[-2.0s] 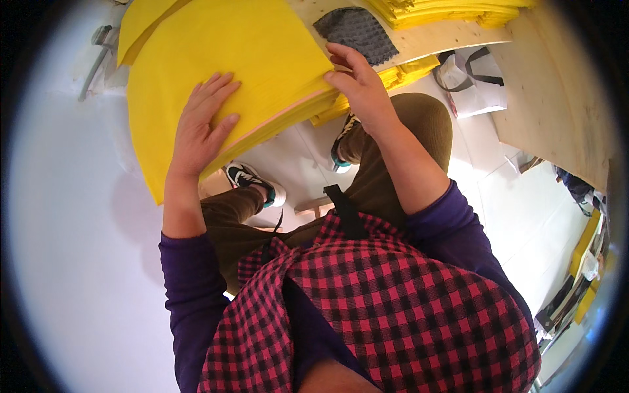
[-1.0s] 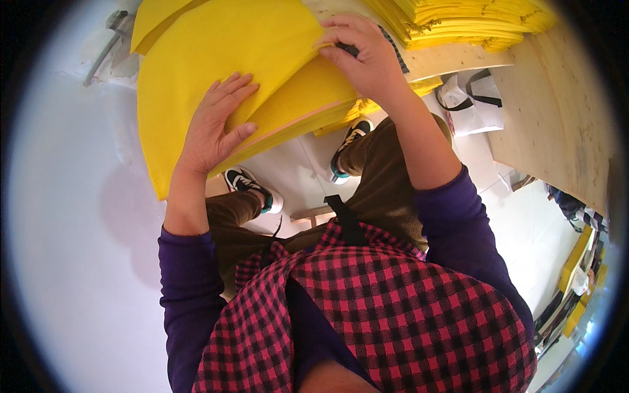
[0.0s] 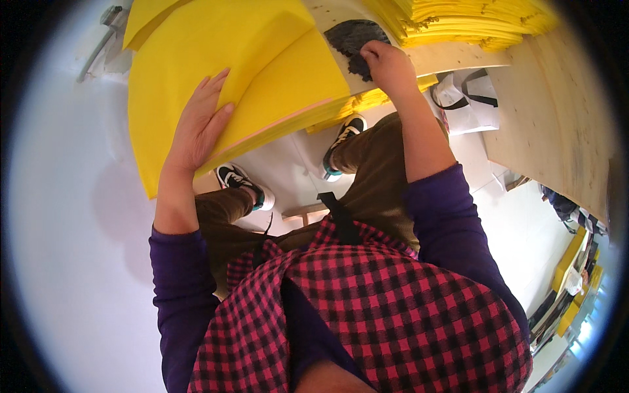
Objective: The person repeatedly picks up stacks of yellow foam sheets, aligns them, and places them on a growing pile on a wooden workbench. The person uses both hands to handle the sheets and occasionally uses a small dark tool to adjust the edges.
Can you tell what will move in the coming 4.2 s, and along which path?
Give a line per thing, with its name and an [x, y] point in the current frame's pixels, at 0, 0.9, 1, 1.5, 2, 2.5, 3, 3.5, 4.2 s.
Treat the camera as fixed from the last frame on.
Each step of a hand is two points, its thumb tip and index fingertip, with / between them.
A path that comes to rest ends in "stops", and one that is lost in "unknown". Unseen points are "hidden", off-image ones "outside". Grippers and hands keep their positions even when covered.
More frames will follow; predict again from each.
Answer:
right hand: [361, 53]/[365, 50] [334, 80]/[334, 76] [333, 75]/[333, 74] [329, 64]/[329, 64] [331, 68]/[332, 69] [322, 58]/[322, 55] [316, 47]/[320, 47] [314, 43]/[316, 39] [300, 36]/[294, 24]

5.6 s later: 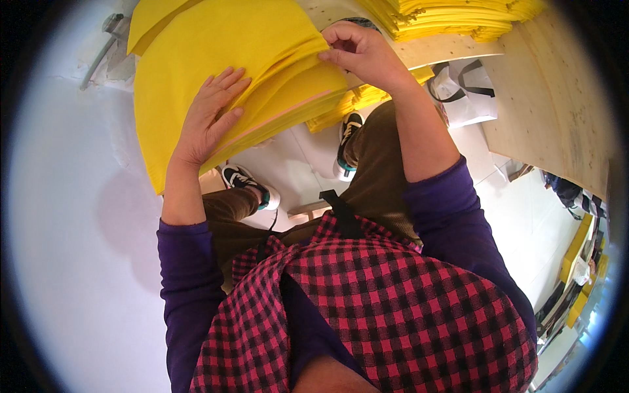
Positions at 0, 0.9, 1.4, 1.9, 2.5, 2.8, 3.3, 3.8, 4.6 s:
bunch of yellow sheets: [226, 61] [222, 59] [225, 61] [226, 61] [224, 60] [220, 60] [217, 60] [220, 59] [216, 69]
left hand: [242, 109]/[247, 79] [234, 110]/[243, 79] [233, 109]/[241, 80] [232, 111]/[242, 78] [243, 115]/[247, 81] [252, 129]/[246, 80] [238, 113]/[242, 81] [234, 111]/[243, 80] [222, 128]/[224, 91]
right hand: [322, 54]/[323, 49] [334, 53]/[328, 44] [333, 77]/[331, 70] [331, 67]/[332, 63] [308, 51]/[304, 41] [299, 34]/[293, 28] [298, 26]/[286, 20] [329, 37]/[327, 8] [309, 56]/[291, 48]

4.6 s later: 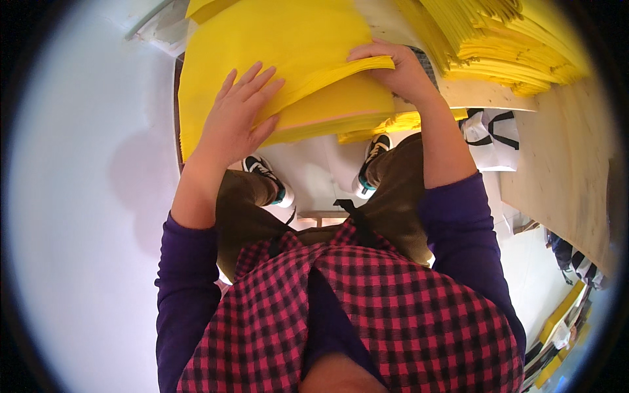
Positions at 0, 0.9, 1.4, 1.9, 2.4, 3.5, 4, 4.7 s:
bunch of yellow sheets: [278, 57] [266, 61] [265, 52] [262, 51] [265, 48] stops
left hand: [269, 115]/[281, 80] [190, 135]/[189, 110] [182, 115]/[184, 103] [175, 99]/[182, 93] [177, 93]/[187, 90] [191, 97]/[185, 91] [196, 99]/[188, 86] [200, 96]/[194, 83]
right hand: [366, 71]/[353, 59] [368, 62]/[359, 54] [374, 55]/[370, 49] [374, 43]/[370, 41] [366, 32]/[368, 34] [365, 39]/[382, 30] [369, 36]/[382, 30] [242, 62]/[258, 30]

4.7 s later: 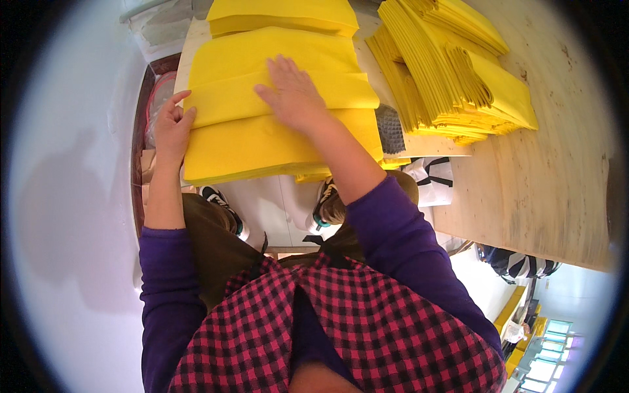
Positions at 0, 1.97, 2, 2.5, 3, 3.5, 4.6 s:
bunch of yellow sheets: [279, 77] [274, 75] [275, 76] [275, 72] [280, 87] [286, 98] [287, 97]
left hand: [194, 110]/[190, 94] [174, 99]/[167, 86] [176, 102]/[174, 90] [204, 109]/[217, 109] [197, 116]/[194, 111] [176, 102]/[177, 101] [188, 104]/[189, 86]
right hand: [260, 89]/[276, 62] [345, 100]/[353, 76] [345, 105]/[351, 81] [335, 101]/[329, 91] [338, 125]/[334, 116] [370, 143]/[375, 130] [386, 138]/[359, 135]

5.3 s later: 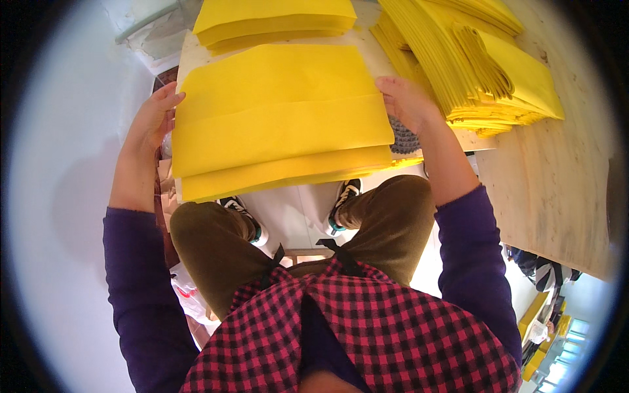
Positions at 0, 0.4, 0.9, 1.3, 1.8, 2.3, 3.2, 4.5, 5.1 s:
bunch of yellow sheets: [281, 106] [280, 104] [281, 102] [280, 101] [279, 99] [277, 118] [281, 115] [280, 121] [269, 121]
left hand: [182, 92]/[181, 83] [187, 87]/[189, 77] [183, 89]/[185, 83] [182, 88]/[184, 81] [177, 91]/[180, 82] [178, 113]/[177, 108] [248, 58]/[242, 46] [265, 112]/[260, 91] [217, 124]/[191, 108]
right hand: [374, 80]/[367, 85] [361, 69]/[362, 69] [362, 67]/[364, 65] [359, 60]/[360, 58] [364, 61]/[363, 57] [368, 89]/[368, 85] [365, 98]/[367, 92] [263, 96]/[285, 67] unknown

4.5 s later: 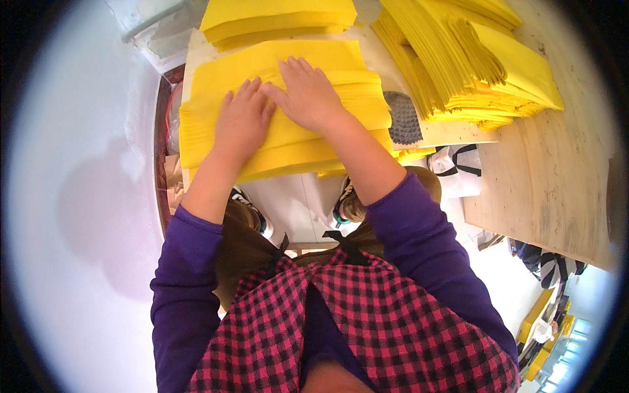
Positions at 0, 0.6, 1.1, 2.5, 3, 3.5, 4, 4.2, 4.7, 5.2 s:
bunch of yellow sheets: [285, 113] [275, 113] [273, 114] [289, 108] [282, 110] [282, 103] [304, 107] [331, 142] [448, 111] [534, 18]
left hand: [270, 105]/[265, 84] [224, 116]/[199, 101] [287, 74]/[263, 57] unknown

